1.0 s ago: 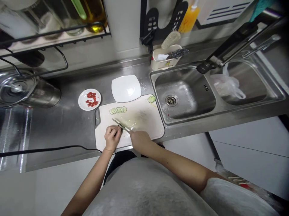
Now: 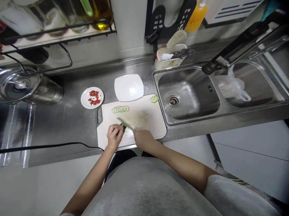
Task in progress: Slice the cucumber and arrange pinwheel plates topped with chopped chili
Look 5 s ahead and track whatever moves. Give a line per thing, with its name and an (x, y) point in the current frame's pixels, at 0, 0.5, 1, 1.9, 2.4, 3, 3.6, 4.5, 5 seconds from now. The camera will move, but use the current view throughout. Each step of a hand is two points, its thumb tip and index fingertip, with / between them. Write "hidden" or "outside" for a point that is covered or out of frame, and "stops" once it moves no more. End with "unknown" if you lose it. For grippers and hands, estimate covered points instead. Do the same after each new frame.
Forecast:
kitchen knife: (127, 124) (126, 122) (125, 124) (143, 126) (147, 125) (139, 124) (128, 127) stops
thin cucumber slice: hidden hidden hidden (136, 118) (129, 110) stops
left hand: (122, 128)/(123, 127) (122, 128)/(123, 126) (123, 129)/(124, 127) (134, 117)/(134, 116) (127, 108)/(127, 108) (119, 121)/(120, 119) (122, 129)/(123, 126) stops
right hand: (137, 136)/(134, 134) (135, 134)/(133, 133) (134, 133)/(135, 132) (156, 130)/(152, 121) (160, 132)/(158, 124) (149, 134)/(149, 132) (138, 138)/(139, 137) (139, 140)/(138, 139) (139, 140)/(136, 137)

